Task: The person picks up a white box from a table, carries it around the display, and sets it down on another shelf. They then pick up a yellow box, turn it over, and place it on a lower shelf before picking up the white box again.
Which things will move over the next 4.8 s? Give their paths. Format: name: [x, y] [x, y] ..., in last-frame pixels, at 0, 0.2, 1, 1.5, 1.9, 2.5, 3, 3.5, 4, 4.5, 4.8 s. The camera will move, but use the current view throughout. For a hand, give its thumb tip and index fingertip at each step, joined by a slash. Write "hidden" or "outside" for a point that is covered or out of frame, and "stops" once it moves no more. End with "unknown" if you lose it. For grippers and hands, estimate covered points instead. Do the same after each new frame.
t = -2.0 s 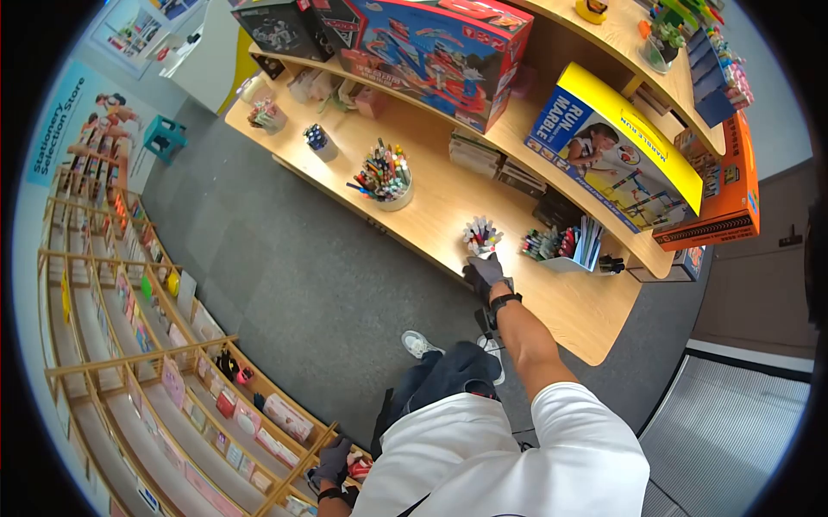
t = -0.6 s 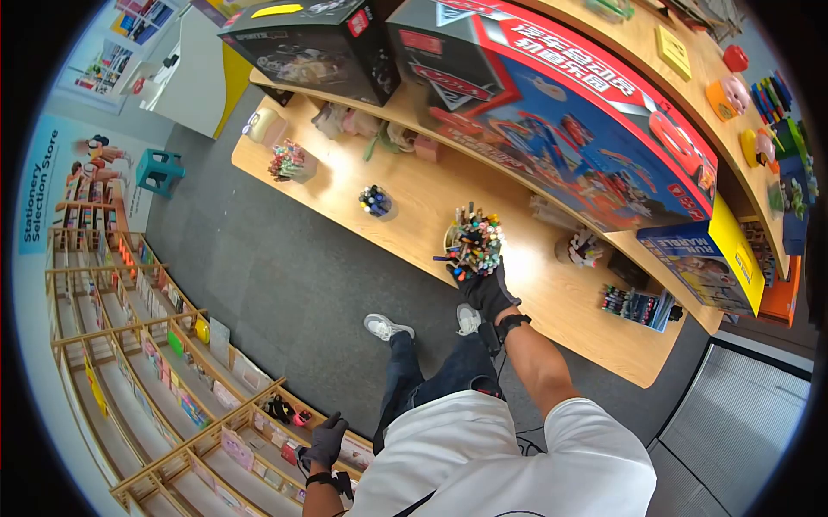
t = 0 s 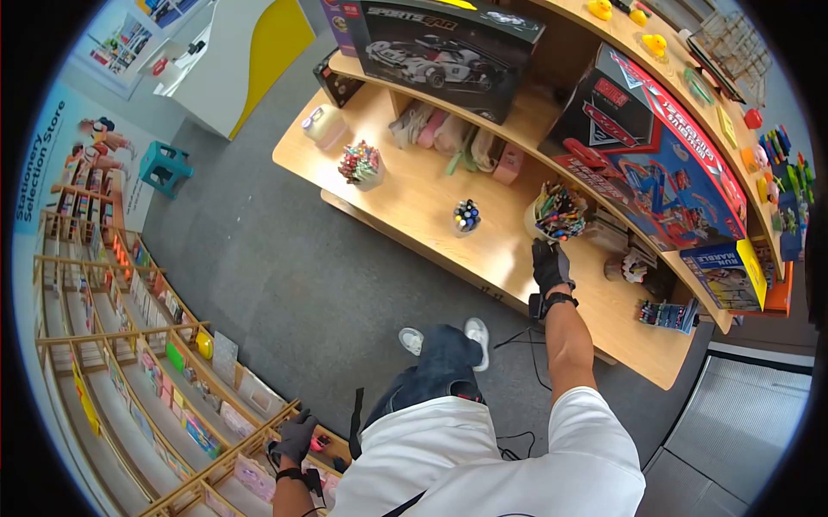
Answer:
clear cup of blue pens: [466, 217] [466, 217] [478, 192] [479, 178] stops
clear cup of pink and multicolored pens: [361, 165] [361, 165] [361, 165] [361, 165] [363, 170] [371, 143] [386, 147] stops
small cream box with purple handle: [325, 125] [325, 125] [325, 125] [325, 125] [325, 125] [325, 125] [325, 125] [326, 125] [353, 107] stops
left hand: [314, 422]/[309, 415] [303, 412]/[299, 404] [252, 358]/[252, 356] [233, 290]/[235, 290] [222, 275]/[224, 274] [188, 258]/[192, 256] [183, 262]/[187, 262] [186, 215]/[190, 217] [186, 188]/[191, 190] [200, 161]/[205, 163] [224, 154]/[233, 154]
right hand: [556, 240]/[544, 236] [499, 246]/[504, 244] [464, 195]/[475, 193] [425, 185]/[414, 194] [383, 172]/[356, 172] [388, 146]/[368, 130] [383, 191]/[366, 173] [307, 131]/[304, 133] [338, 113]/[335, 116] [303, 125]/[314, 135] [276, 201]/[295, 214]

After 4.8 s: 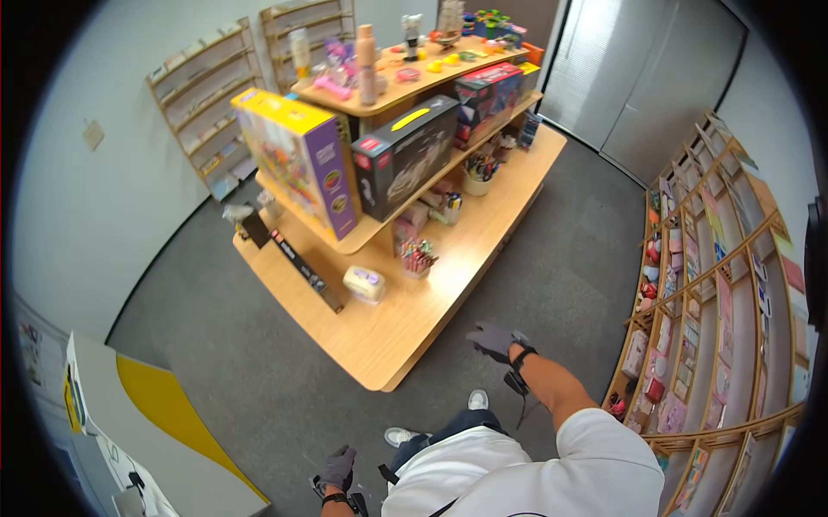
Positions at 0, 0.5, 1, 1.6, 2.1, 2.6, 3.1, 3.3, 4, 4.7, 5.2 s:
slim black toy box: [307, 271] [307, 271] [307, 271] [307, 271] [307, 271] [307, 271] [294, 263] [296, 262] [333, 333] [417, 335] [456, 270]
left hand: [352, 451]/[348, 446] [418, 419]/[406, 415] [450, 395]/[434, 385] [404, 443]/[389, 437] [345, 488]/[337, 485] [342, 506]/[340, 504] [281, 474]/[283, 474] [254, 441]/[254, 439] [247, 445]/[249, 441] [258, 415]/[258, 409] [253, 436]/[252, 434]
right hand: [467, 335]/[472, 329] [574, 376]/[577, 376] [562, 376]/[560, 374] [552, 377]/[557, 368] [459, 398]/[466, 382] [332, 344]/[347, 307] [308, 276]/[317, 259] [310, 276]/[316, 272] [343, 357]/[356, 353] [408, 359]/[427, 358] [450, 281]/[456, 286]

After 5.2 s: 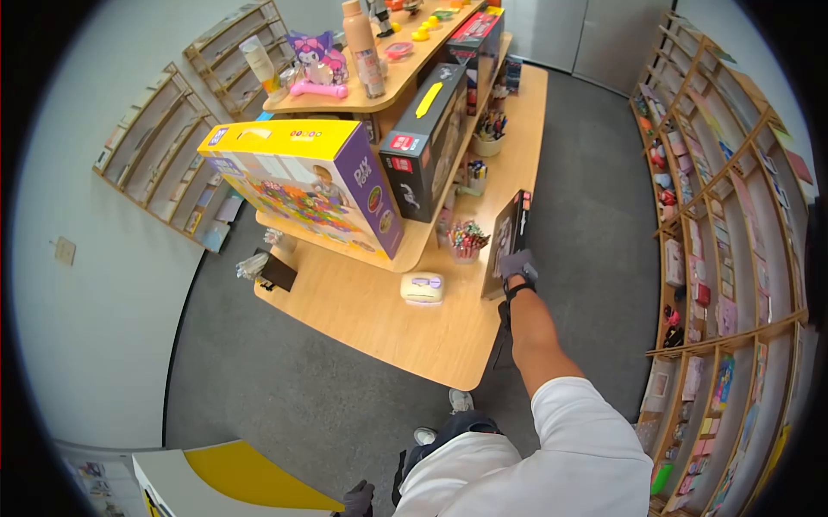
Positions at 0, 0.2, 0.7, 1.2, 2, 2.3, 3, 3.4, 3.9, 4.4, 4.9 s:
slim black toy box: [507, 242] [505, 217] [503, 211] [500, 218] [468, 101] stops
yellow and purple DIY Toys box: [305, 189] [305, 189] [305, 189] [305, 189] [305, 189] [305, 189] [302, 183] [295, 181] [222, 205] [261, 186] [268, 189]
left hand: [369, 485]/[365, 481] [371, 497]/[366, 494] [369, 481]/[363, 476] [353, 480]/[349, 475] [221, 362]/[232, 360] [183, 278]/[200, 272] [198, 135]/[224, 131] [196, 132]/[221, 127] [139, 151]/[160, 142] [185, 141]/[202, 139] [201, 155]/[218, 154]
right hand: [506, 256]/[512, 258] [493, 234]/[506, 235] [487, 230]/[506, 227] [489, 239]/[522, 229] [393, 205]/[444, 181] [368, 157]/[393, 137] [368, 141]/[368, 128] [365, 138]/[361, 129] [207, 169]/[240, 154] [323, 122]/[329, 127] [314, 121]/[343, 115]

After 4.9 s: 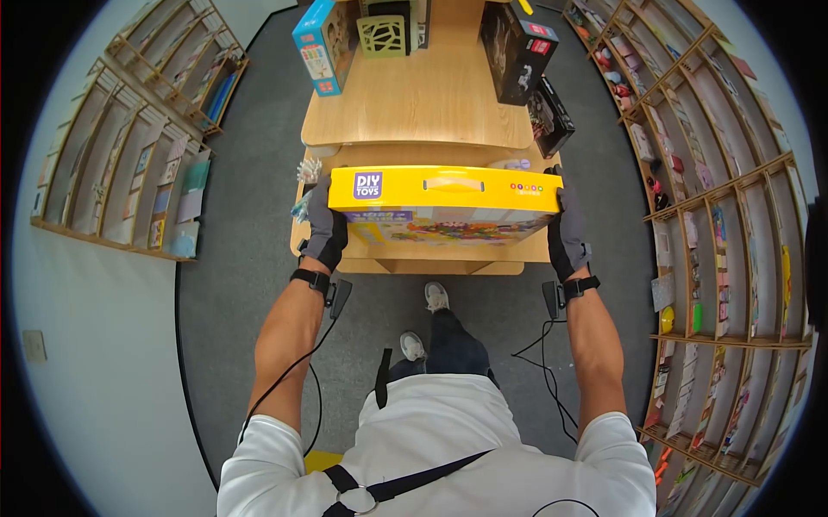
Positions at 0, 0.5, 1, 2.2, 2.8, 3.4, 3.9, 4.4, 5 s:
left hand: [324, 180]/[340, 173] [334, 179]/[344, 180] [344, 183]/[356, 192] [342, 186]/[354, 192] [348, 187]/[361, 197] [338, 223]/[348, 232] [342, 197]/[357, 203] [348, 196]/[348, 200] [366, 312]/[374, 322]
right hand: [562, 190]/[554, 173] [553, 189]/[551, 173] [552, 188]/[537, 187] [547, 189]/[532, 187] [560, 198]/[542, 201] [578, 249]/[564, 255] [557, 206]/[544, 199] [539, 196]/[536, 212] [551, 304]/[545, 318]

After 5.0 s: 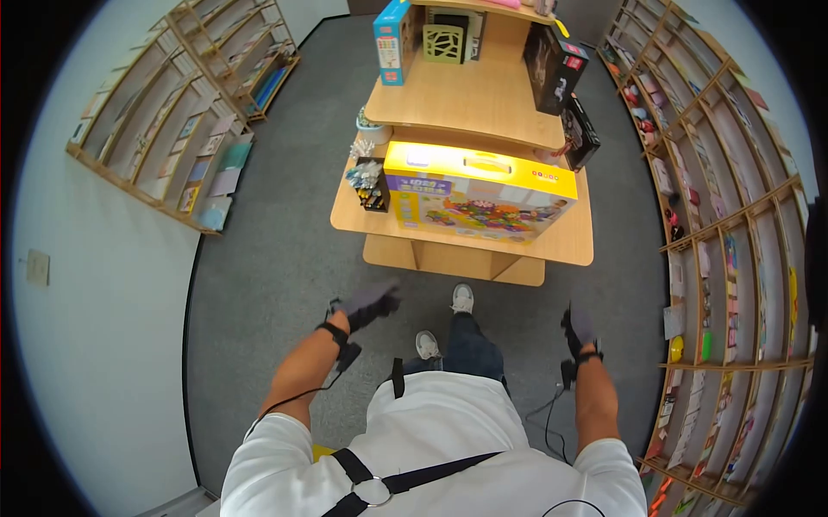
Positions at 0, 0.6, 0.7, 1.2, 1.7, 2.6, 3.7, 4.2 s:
left hand: [392, 281]/[398, 293] [373, 364]/[369, 365] [393, 357]/[387, 362] [528, 343]/[516, 335] [529, 349]/[515, 343] [604, 261]/[598, 272] [610, 228]/[612, 239] [627, 122]/[627, 133]
right hand: [572, 300]/[565, 315] [566, 381]/[560, 394] [569, 388]/[564, 398] [580, 431]/[576, 436] [596, 425]/[587, 433] [665, 338]/[661, 345] [670, 197]/[668, 201] [664, 158]/[660, 160]

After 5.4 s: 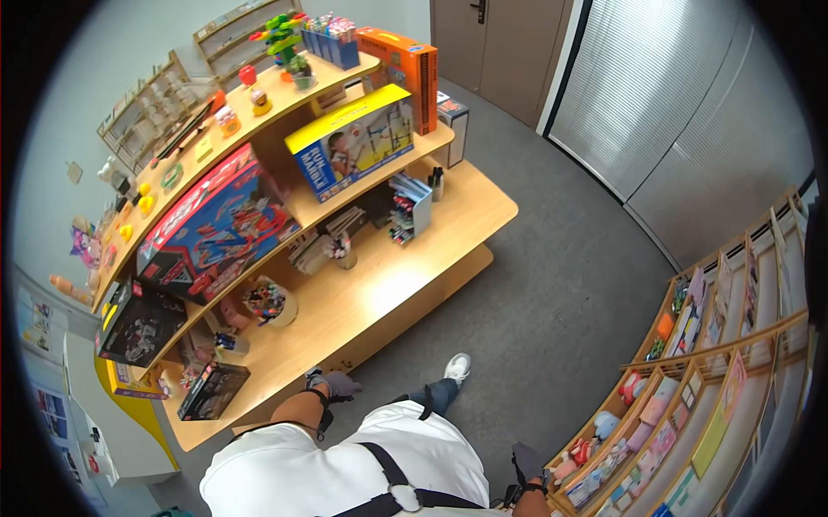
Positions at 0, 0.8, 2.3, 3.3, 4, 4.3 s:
yellow and blue Marble Run box: [352, 142] [352, 142] [349, 135] [421, 190] [423, 231] [426, 235]
left hand: [362, 387]/[352, 399] [441, 312]/[429, 325] [290, 137]/[291, 140] [359, 196]/[347, 193] [380, 247]/[367, 241] [387, 252]/[372, 246]
right hand: [513, 452]/[513, 447] [586, 325]/[585, 331] [395, 93]/[389, 84] [465, 133]/[453, 135] [457, 190]/[451, 182] [456, 194]/[452, 186]

